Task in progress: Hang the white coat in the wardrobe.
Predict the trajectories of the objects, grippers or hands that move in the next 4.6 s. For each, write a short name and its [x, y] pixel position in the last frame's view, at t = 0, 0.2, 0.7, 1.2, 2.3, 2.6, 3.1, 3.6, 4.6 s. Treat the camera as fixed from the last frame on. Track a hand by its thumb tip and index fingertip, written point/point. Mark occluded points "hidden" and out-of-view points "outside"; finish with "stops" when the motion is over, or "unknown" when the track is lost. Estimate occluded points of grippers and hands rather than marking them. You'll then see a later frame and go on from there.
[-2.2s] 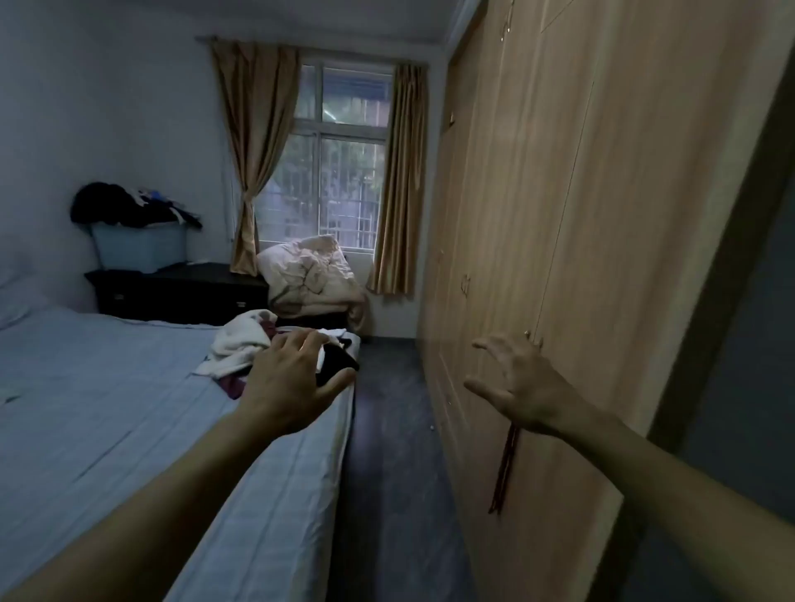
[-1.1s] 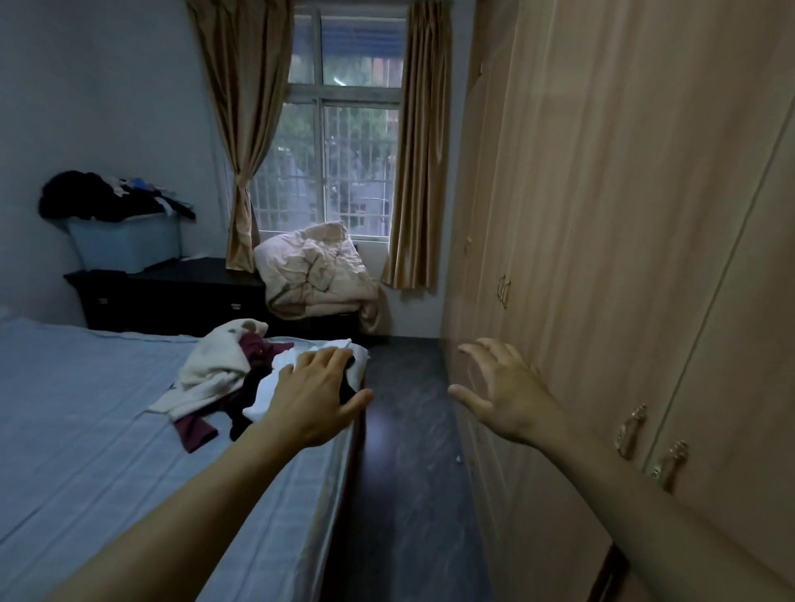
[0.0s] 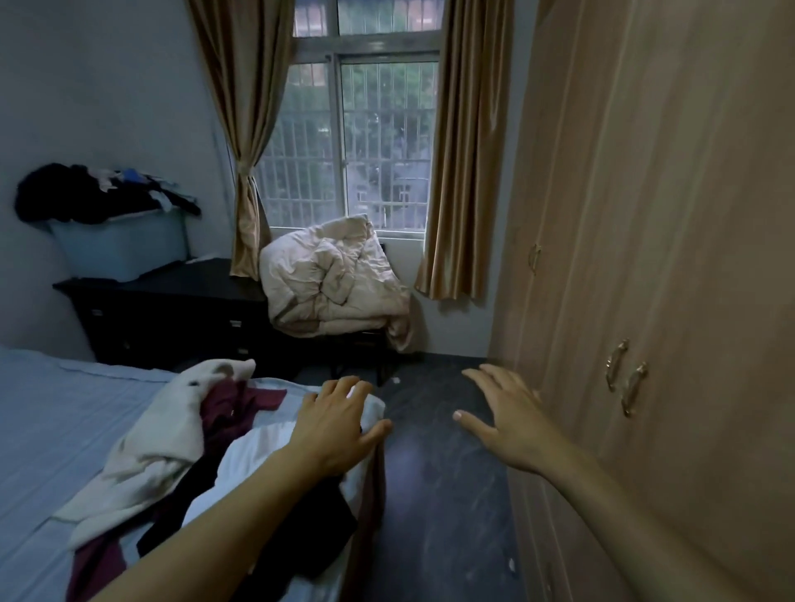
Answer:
left hand: [391, 421]/[373, 384] [402, 371]/[384, 347] [407, 298]/[398, 283] [421, 272]/[412, 263] [322, 251]/[308, 249] [300, 244]/[282, 247] [247, 265]/[231, 268] [207, 294]/[192, 301] [194, 317]/[191, 338]
right hand: [455, 409]/[465, 364] [453, 366]/[462, 335] [446, 289]/[456, 280] [449, 266]/[452, 257] [338, 239]/[334, 240] [311, 230]/[298, 234] [256, 250]/[239, 251] [208, 273]/[185, 282] [154, 314]/[135, 320]

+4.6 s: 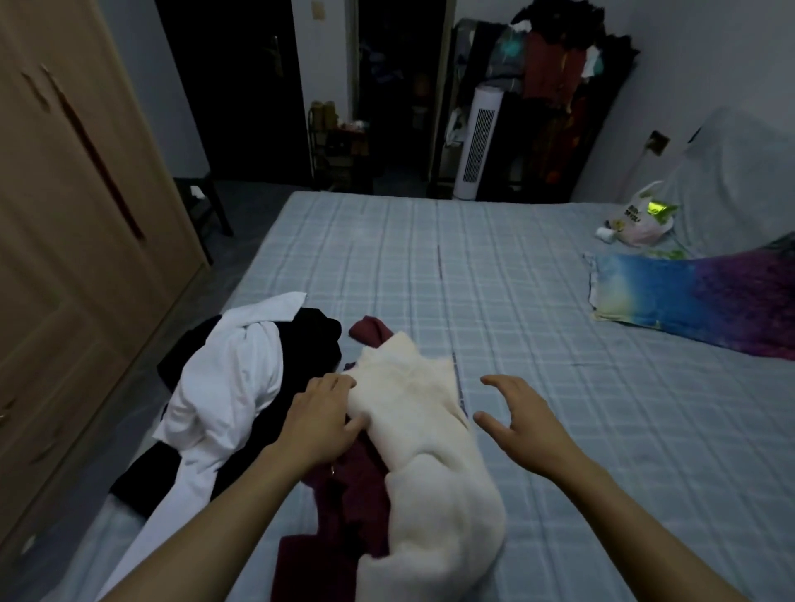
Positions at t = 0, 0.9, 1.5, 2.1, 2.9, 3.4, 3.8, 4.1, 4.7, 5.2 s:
white coat on a purple hanger: [425, 465] [425, 465] [425, 465] [410, 466] [431, 435] [469, 374] [481, 310] [480, 306] [282, 403] hidden
left hand: [370, 412]/[352, 384] [404, 369]/[393, 350] [438, 377]/[441, 367] [427, 410]/[426, 402] [416, 369]/[426, 361] [439, 300]/[436, 297] [446, 215]/[446, 202] [434, 185]/[428, 169] outside unknown
right hand: [474, 410]/[482, 376] [492, 370]/[499, 355] [476, 423]/[483, 418] [454, 447]/[469, 446] [482, 389]/[485, 377] [518, 319]/[514, 300] [557, 239]/[570, 214] [575, 229]/[580, 201] [349, 202]/[364, 161] unknown

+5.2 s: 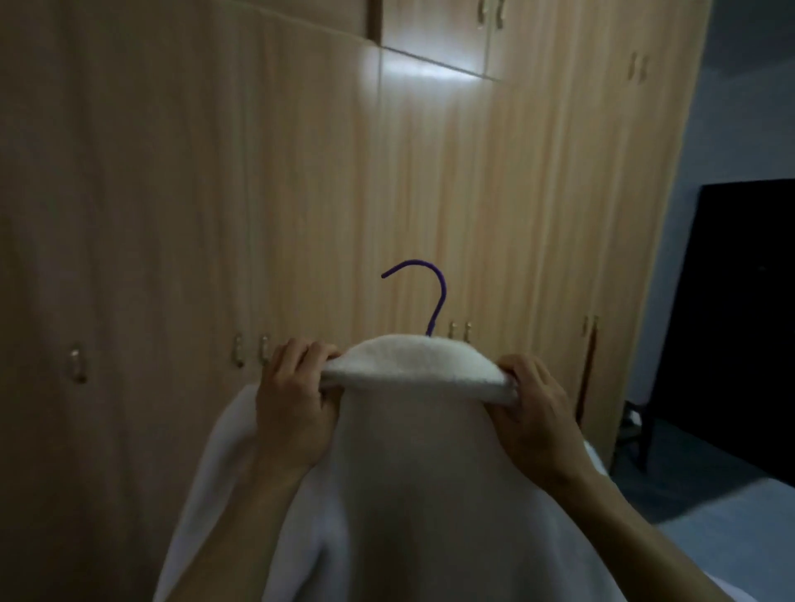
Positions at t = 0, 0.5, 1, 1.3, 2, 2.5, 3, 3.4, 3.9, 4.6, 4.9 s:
white coat on a purple hanger: [410, 496] [260, 438] [251, 397] [231, 387] [204, 373] [208, 362] [189, 383] [223, 395] [305, 379] [327, 374] [319, 375]
wooden wardrobe door with brass handle: [317, 242] [317, 242] [317, 242] [317, 242] [317, 242] [329, 277] [331, 276] [350, 278] [390, 263] [401, 252] [393, 260]
left hand: [334, 378]/[338, 358] [204, 372]/[207, 353] [207, 359]/[202, 348] [198, 351]/[192, 344] [168, 359]/[174, 358] [178, 351]/[187, 342] [182, 359]/[193, 348] [218, 368]/[230, 360] [297, 352]/[309, 352] [320, 344]/[328, 345] [301, 349]/[311, 339]
right hand: [481, 397]/[493, 377] [322, 368]/[329, 353] [284, 351]/[286, 334] [264, 352]/[267, 341] [259, 341]/[266, 326] [253, 348]/[255, 327] [260, 361]/[259, 349] [297, 378]/[301, 366] [376, 374]/[390, 338] [392, 369]/[407, 337] [353, 355]/[360, 346]

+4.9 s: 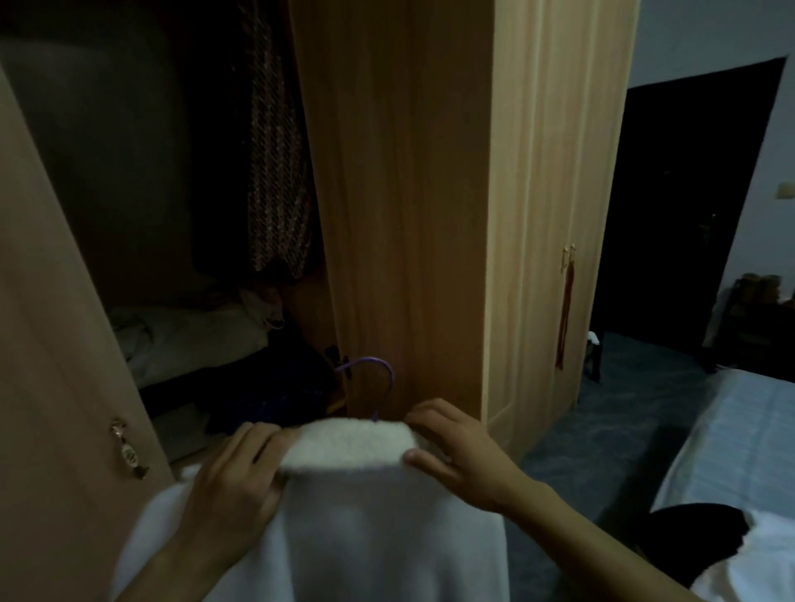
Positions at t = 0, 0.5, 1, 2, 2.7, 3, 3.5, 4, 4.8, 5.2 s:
white coat on a purple hanger: [348, 528] [231, 572] [165, 580] [235, 452] outside outside outside outside outside outside
wooden wardrobe door with brass handle: [56, 360] [56, 360] [56, 360] outside outside hidden hidden hidden hidden hidden
left hand: [277, 467]/[292, 434] [134, 512]/[153, 474] [97, 496]/[125, 467] [133, 390]/[126, 367] outside unknown
right hand: [402, 450]/[397, 416] [292, 484]/[285, 436] [250, 478]/[237, 437] [271, 396]/[259, 366] [194, 564]/[164, 523] outside outside outside outside outside

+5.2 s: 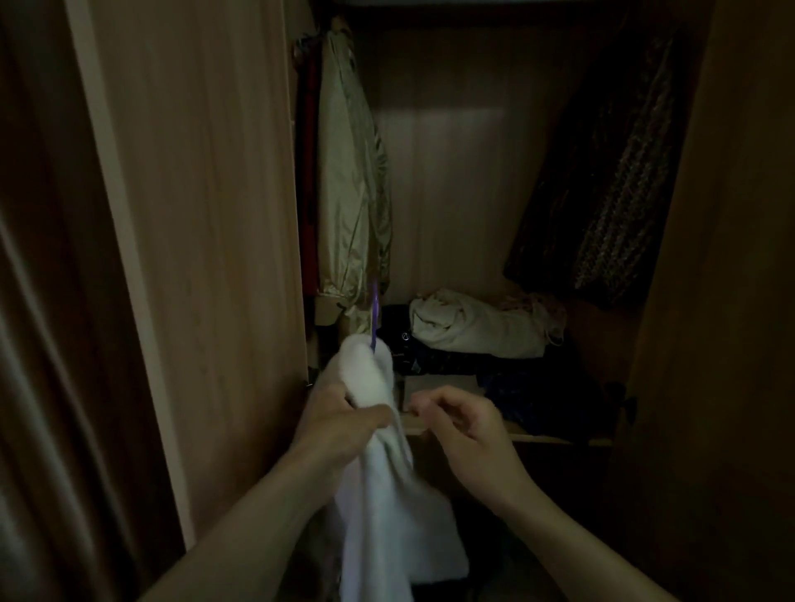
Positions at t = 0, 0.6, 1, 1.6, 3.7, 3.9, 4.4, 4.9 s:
white coat on a purple hanger: [379, 490] [320, 464] [319, 459] [412, 430] [389, 164] [385, 150] [352, 114] [344, 132]
left hand: [382, 413]/[379, 406] [290, 374]/[299, 354] [263, 356]/[269, 309] [346, 381]/[343, 299] unknown
right hand: [422, 401]/[408, 405] [414, 391]/[405, 339] [406, 367]/[411, 357] [506, 335]/[510, 322] [425, 122]/[428, 111] [412, 110]/[413, 97] [377, 45]/[376, 31] [369, 77]/[372, 61]

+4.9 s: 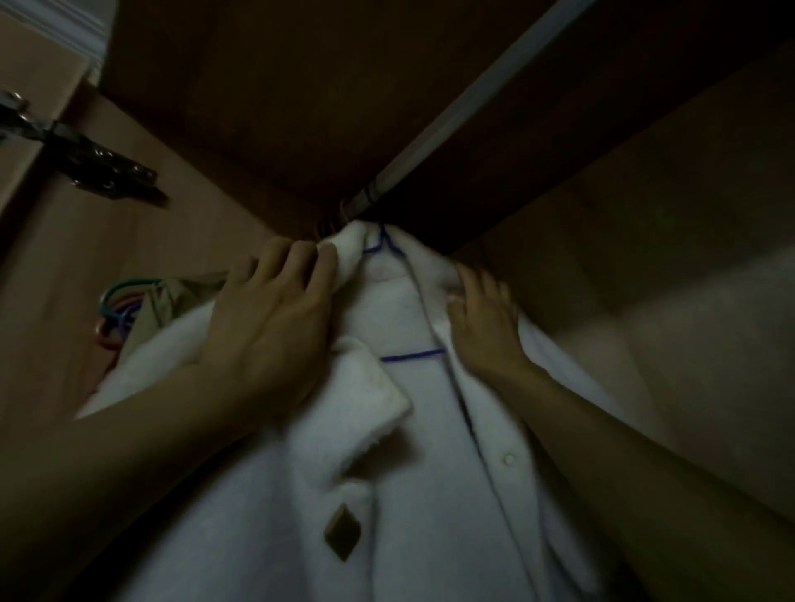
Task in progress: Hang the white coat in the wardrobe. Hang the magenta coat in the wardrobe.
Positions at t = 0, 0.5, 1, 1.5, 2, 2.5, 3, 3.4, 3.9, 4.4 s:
white coat on a purple hanger: [385, 447] [381, 476] outside outside outside outside outside outside outside hidden
left hand: [333, 330]/[318, 259] [352, 377]/[330, 301] [357, 523]/[342, 422] outside unknown
right hand: [453, 296]/[457, 268] [436, 364]/[450, 323] [518, 440]/[521, 384] [547, 566]/[537, 512] outside unknown

